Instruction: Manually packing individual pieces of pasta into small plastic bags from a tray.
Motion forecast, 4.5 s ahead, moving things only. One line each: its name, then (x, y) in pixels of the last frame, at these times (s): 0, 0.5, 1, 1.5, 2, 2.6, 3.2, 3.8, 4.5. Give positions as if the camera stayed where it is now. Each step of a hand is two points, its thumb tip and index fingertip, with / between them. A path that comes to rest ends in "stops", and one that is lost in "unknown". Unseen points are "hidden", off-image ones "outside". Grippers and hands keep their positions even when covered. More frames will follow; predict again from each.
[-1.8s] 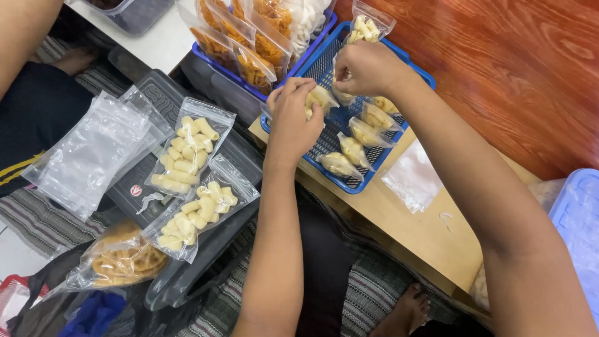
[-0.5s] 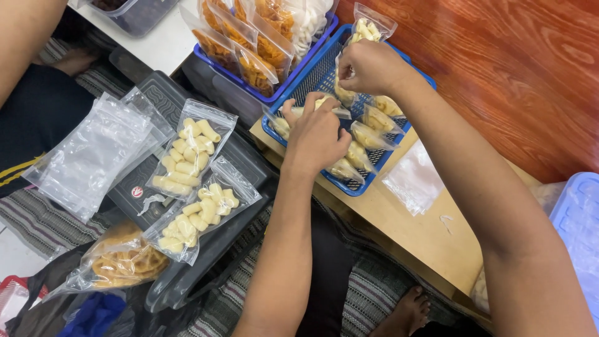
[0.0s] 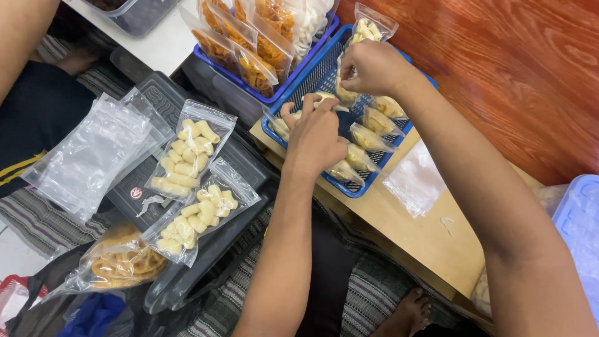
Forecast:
clear zip bag of pale tube pasta: (345, 90) (345, 91) (341, 92) (341, 92) (344, 92) (329, 83) (333, 85) (345, 72) (445, 35)
clear zip bag of pale tube pasta: (324, 102) (324, 102) (327, 107) (325, 107) (327, 105) (325, 107) (325, 109) (328, 111) (362, 105)
left hand: (331, 142)/(330, 152) (319, 122)/(321, 137) (327, 125)/(320, 144) (320, 124)/(320, 143) (321, 119)/(327, 120) (336, 127)/(330, 109) (336, 127)/(327, 144) (331, 127)/(327, 146) (380, 118)/(394, 90)
right hand: (349, 81)/(349, 86) (346, 83)/(349, 87) (338, 88)/(339, 89) (339, 86)/(340, 89) (343, 85)/(343, 89) (332, 77)/(327, 44) (331, 71)/(329, 70) (356, 55)/(349, 63) (488, 35)/(483, 33)

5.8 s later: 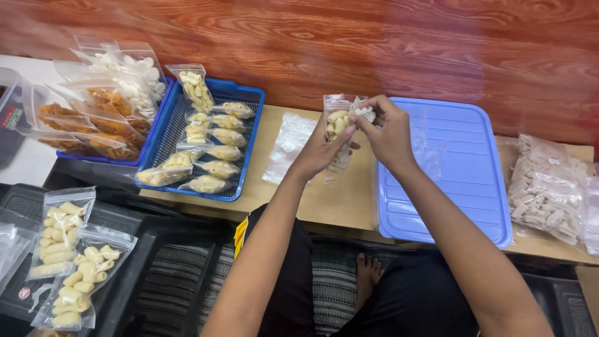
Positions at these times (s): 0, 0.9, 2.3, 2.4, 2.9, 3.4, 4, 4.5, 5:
clear zip bag of pale tube pasta: (339, 129) (349, 139) (344, 141) (345, 137) (336, 142) (330, 126) (323, 123) (313, 122) (334, 140)
crumpled white tissue: (364, 112) (342, 108) (340, 113) (342, 109) (338, 109) (328, 139) (321, 143) (322, 161) (345, 116)
left hand: (358, 127)/(349, 108) (368, 136)/(367, 117) (364, 139)/(363, 122) (363, 140)/(363, 122) (331, 111)/(358, 109) (309, 98)/(338, 98) (301, 100)/(330, 101) (286, 100)/(316, 103) (329, 107)/(358, 120)
right hand: (353, 118)/(362, 109) (352, 116)/(342, 107) (344, 117)/(339, 110) (350, 112)/(346, 107) (345, 120)/(339, 113) (327, 143)/(324, 142) (326, 143)/(323, 142) (322, 162)/(323, 162) (344, 118)/(346, 113)

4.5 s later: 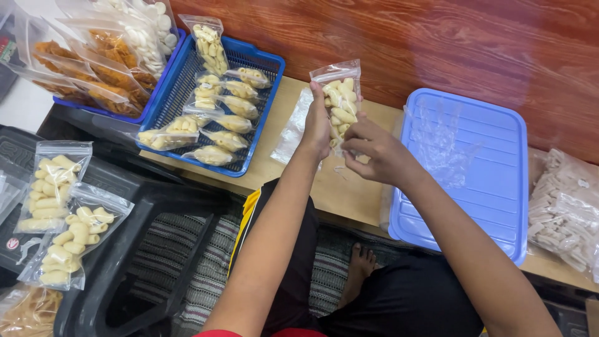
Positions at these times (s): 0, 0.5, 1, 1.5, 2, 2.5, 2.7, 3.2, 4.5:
clear zip bag of pale tube pasta: (340, 105) (361, 130) (366, 121) (361, 119) (343, 105) (352, 114) (338, 104) (330, 105) (369, 123)
crumpled white tissue: (342, 150) (377, 104) (394, 100) (365, 107) (351, 120) (356, 110) (347, 137) (339, 129) (394, 99)
left hand: (314, 76)/(344, 84) (365, 92)/(391, 111) (361, 95)/(391, 107) (350, 90)/(375, 95) (319, 85)/(347, 83) (330, 85)/(361, 91) (307, 82)/(340, 82) (300, 79)/(329, 83) (378, 99)/(387, 83)
right hand: (342, 151)/(344, 151) (376, 107)/(378, 100) (392, 102)/(392, 97) (370, 116)/(367, 104) (352, 124)/(352, 116) (363, 113)/(359, 110) (354, 137)/(349, 136) (350, 128)/(340, 129) (386, 98)/(388, 97)

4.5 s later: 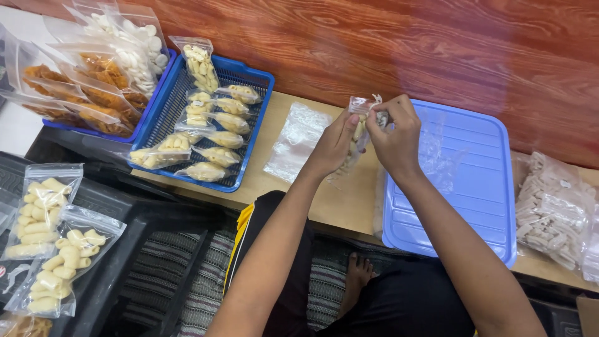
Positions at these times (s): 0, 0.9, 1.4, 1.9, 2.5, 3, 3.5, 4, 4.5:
clear zip bag of pale tube pasta: (357, 137) (361, 137) (355, 131) (354, 134) (352, 130) (357, 128) (346, 129) (349, 129) (349, 134)
crumpled white tissue: (379, 112) (372, 106) (386, 116) (369, 116) (386, 112) (378, 114) (392, 105) (369, 105) (359, 109)
left hand: (363, 113)/(372, 97) (367, 122)/(377, 102) (367, 136)/(367, 106) (367, 140)/(368, 124) (364, 133)/(365, 116) (360, 142)/(345, 90) (368, 140)/(348, 111) (381, 144)/(369, 106) (372, 144)/(369, 106)
right hand: (372, 112)/(374, 111) (368, 109)/(369, 107) (378, 113)/(380, 111) (362, 117)/(363, 113) (381, 112)/(383, 105) (372, 117)/(376, 105) (395, 106)/(393, 91) (369, 113)/(374, 101) (359, 117)/(359, 109)

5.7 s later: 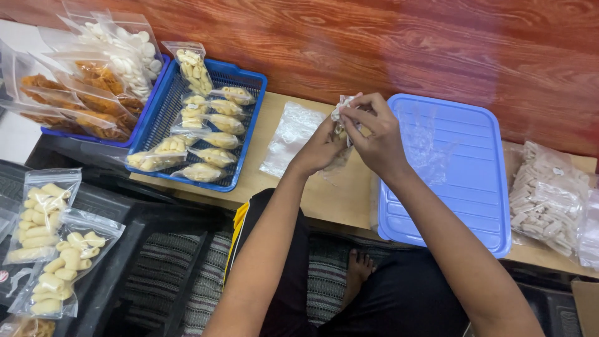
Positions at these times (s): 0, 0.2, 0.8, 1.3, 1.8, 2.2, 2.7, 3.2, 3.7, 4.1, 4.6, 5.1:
clear zip bag of pale tube pasta: (339, 139) (333, 144) (331, 141) (333, 136) (345, 147) (337, 137) (332, 134) (326, 133) (315, 126) (318, 124) (319, 128) (314, 123)
crumpled white tissue: (343, 110) (339, 116) (336, 113) (345, 107) (348, 107) (357, 110) (346, 113) (337, 131) (319, 131) (311, 148) (323, 139) (316, 154)
left hand: (358, 135)/(358, 94) (348, 136)/(348, 89) (321, 101)/(351, 89) (331, 101)/(357, 106) (352, 115)/(370, 138) (331, 103)/(355, 125) (333, 101)/(346, 122) (316, 103)/(327, 117) (297, 95)/(314, 106) (310, 102)/(322, 103) (308, 101)/(316, 100) (310, 96)/(316, 101)
right hand: (342, 115)/(341, 112) (340, 126)/(335, 122) (338, 120)/(336, 118) (348, 112)/(343, 108) (356, 112)/(351, 107) (355, 114)/(352, 109) (348, 119)/(343, 112) (336, 135)/(336, 130) (324, 139)/(319, 130) (314, 149)/(307, 144) (319, 147)/(315, 144) (316, 162)/(312, 160)

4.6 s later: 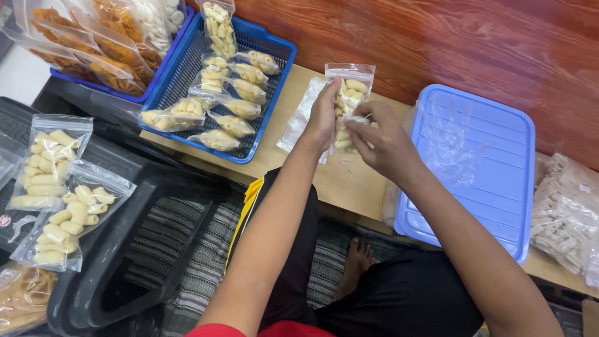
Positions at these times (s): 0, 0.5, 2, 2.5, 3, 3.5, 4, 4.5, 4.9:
clear zip bag of pale tube pasta: (348, 109) (346, 103) (344, 106) (337, 101) (348, 106) (365, 119) (375, 126) stops
crumpled white tissue: (357, 122) (346, 137) (357, 120) (343, 139) (360, 120) (401, 107) (405, 106) (401, 105) (393, 99)
left hand: (343, 77)/(350, 78) (348, 72)/(351, 80) (358, 84)/(347, 82) (347, 73)/(339, 75) (355, 73)/(352, 79) (354, 72)/(382, 94) (376, 85)/(398, 121) (392, 74)/(402, 125) (387, 83)/(408, 117)
right hand: (350, 129)/(347, 125) (344, 145)/(340, 142) (360, 126)/(355, 125) (350, 143)/(347, 144) (364, 123)/(361, 124) (390, 99)/(389, 98) (395, 96)/(397, 96) (388, 96)/(387, 94) (383, 94)/(381, 90)

